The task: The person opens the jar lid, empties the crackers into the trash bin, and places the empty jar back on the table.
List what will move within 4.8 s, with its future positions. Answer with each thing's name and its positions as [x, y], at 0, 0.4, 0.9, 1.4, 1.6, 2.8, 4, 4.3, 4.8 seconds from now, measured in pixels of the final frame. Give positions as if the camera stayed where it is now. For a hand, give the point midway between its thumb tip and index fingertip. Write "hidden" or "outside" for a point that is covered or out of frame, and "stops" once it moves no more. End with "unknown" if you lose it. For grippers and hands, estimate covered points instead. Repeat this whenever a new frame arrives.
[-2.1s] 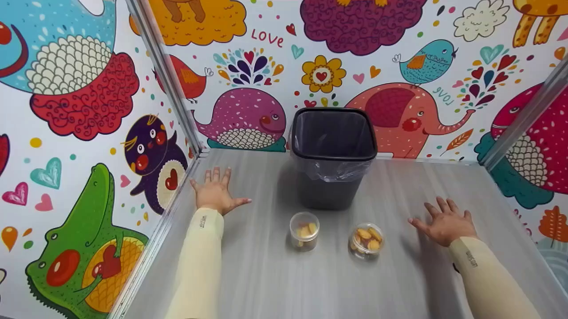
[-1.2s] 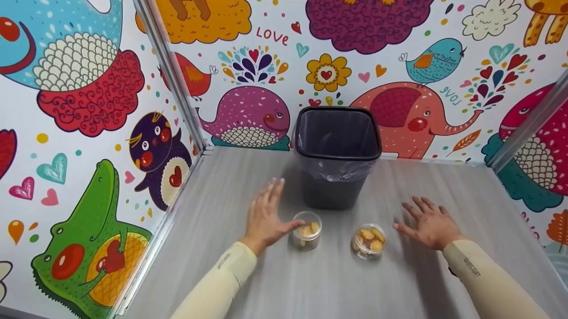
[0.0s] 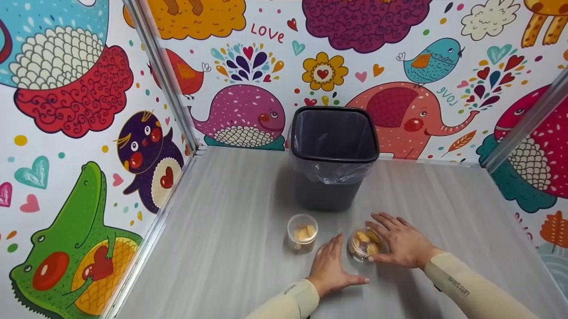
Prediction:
left hand: [354, 260] [357, 257] [360, 251] stops

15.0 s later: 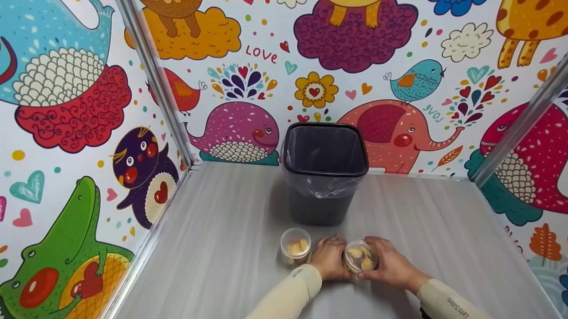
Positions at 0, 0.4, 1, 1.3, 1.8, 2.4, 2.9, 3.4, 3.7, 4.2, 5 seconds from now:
clear round jar lid: [360, 255] [359, 256] [360, 255] [360, 255] [360, 256] [360, 254] [360, 254] [361, 253] [363, 253] [372, 248] [398, 243]
right hand: [361, 261] [361, 261] [362, 262] [361, 262] [362, 261] [361, 261] [361, 261] [362, 260] [363, 259] [370, 254] [395, 248]

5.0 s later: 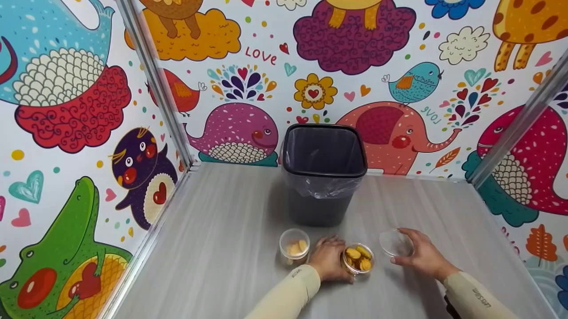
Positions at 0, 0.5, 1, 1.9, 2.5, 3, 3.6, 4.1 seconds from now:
clear round jar lid: [396, 244] [394, 252] stops
right hand: [393, 249] [394, 257] [394, 259] [394, 261] [390, 221] [365, 178] [354, 167] [350, 167]

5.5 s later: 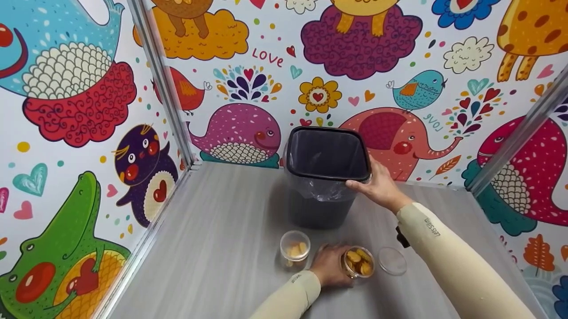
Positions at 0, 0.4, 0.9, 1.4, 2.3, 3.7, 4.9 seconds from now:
clear plastic cracker jar: [358, 263] [358, 263] [359, 265] [358, 262] [283, 183] [299, 134] [308, 143]
left hand: [353, 271] [354, 271] [357, 273] [357, 269] [283, 189] [293, 135] [307, 136]

